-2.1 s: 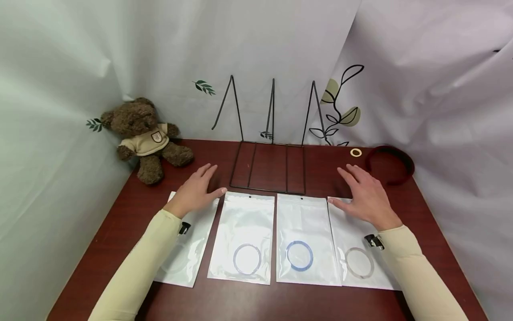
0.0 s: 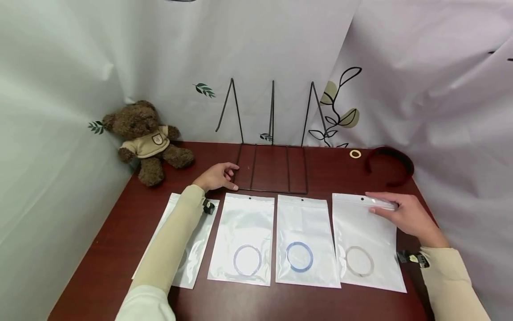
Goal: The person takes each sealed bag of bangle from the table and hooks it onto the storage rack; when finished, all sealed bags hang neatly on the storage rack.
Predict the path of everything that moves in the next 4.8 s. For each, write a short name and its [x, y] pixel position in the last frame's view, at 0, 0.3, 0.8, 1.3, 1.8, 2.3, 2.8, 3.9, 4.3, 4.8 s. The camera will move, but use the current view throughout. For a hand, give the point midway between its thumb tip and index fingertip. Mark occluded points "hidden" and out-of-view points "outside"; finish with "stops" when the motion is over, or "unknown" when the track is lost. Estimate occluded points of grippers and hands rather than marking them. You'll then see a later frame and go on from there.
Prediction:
white sealed bag with brown bangle: [366, 241] [367, 231] [361, 208] [336, 179] [321, 165] [313, 148] [310, 131] [309, 120] [314, 117] [314, 117]
right hand: [370, 206] [374, 198] [370, 181] [347, 155] [336, 139] [330, 121] [322, 101] [331, 93] [350, 109] [332, 156]

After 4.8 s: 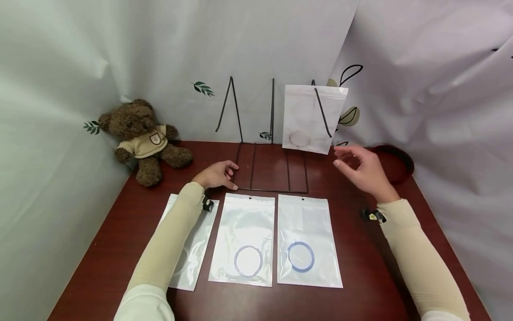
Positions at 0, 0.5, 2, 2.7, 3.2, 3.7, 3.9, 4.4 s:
white sealed bag with blue bangle: [307, 240] [307, 240] [313, 220] [319, 207] [321, 187] [325, 171] [326, 166] [320, 154]
right hand: [334, 156] [311, 198] [323, 187] [333, 178] [338, 164] [343, 145] [345, 138] [340, 126]

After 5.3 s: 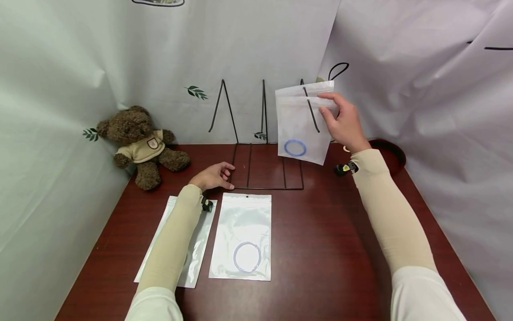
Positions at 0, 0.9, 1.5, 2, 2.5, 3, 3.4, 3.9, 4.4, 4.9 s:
left hand: [229, 179] [230, 179] [229, 179] [230, 178] [230, 178] [230, 178] [229, 175] [221, 183] [225, 200] [229, 203]
right hand: [318, 98] [333, 95] [333, 133] [304, 166] [297, 176] stops

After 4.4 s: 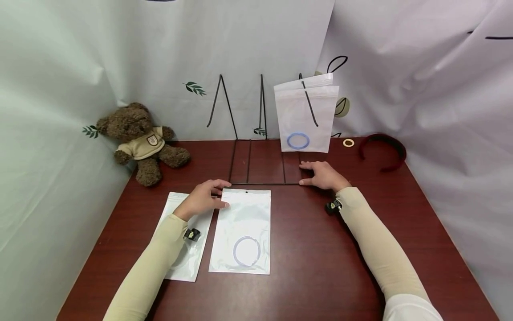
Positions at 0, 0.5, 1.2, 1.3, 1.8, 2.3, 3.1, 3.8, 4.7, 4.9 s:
white sealed bag with lavender bangle: [243, 231] [244, 231] [246, 215] [248, 211] [254, 191] [257, 164] [260, 146] [260, 131] [261, 121] [261, 122]
left hand: [225, 196] [228, 200] [231, 180] [231, 177] [234, 159] [236, 144] [237, 124] [238, 107] [238, 96] [236, 96]

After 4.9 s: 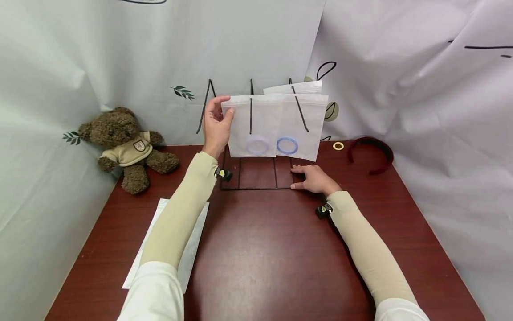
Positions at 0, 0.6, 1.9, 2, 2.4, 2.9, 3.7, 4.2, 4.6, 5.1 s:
white sealed bag with pale green bangle: [184, 246] [184, 246] [184, 246] [184, 246] [184, 246] [165, 252] [163, 233] [169, 217] [157, 214] [157, 196]
left hand: [227, 100] [214, 120] [173, 193] [170, 195] [167, 208] [166, 213] [167, 187] [168, 175] [167, 168] [163, 159]

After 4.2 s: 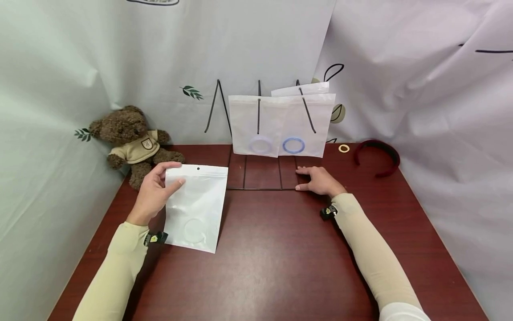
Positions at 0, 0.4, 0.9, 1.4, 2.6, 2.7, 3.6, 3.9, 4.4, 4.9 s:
white sealed bag with pale green bangle: [195, 207] [194, 201] [196, 184] [201, 173] [212, 151] [213, 150] [218, 134] [220, 130] [223, 124] [223, 126]
left hand: [175, 173] [175, 166] [172, 157] [174, 146] [185, 124] [186, 123] [190, 107] [191, 103] [193, 100] [191, 99]

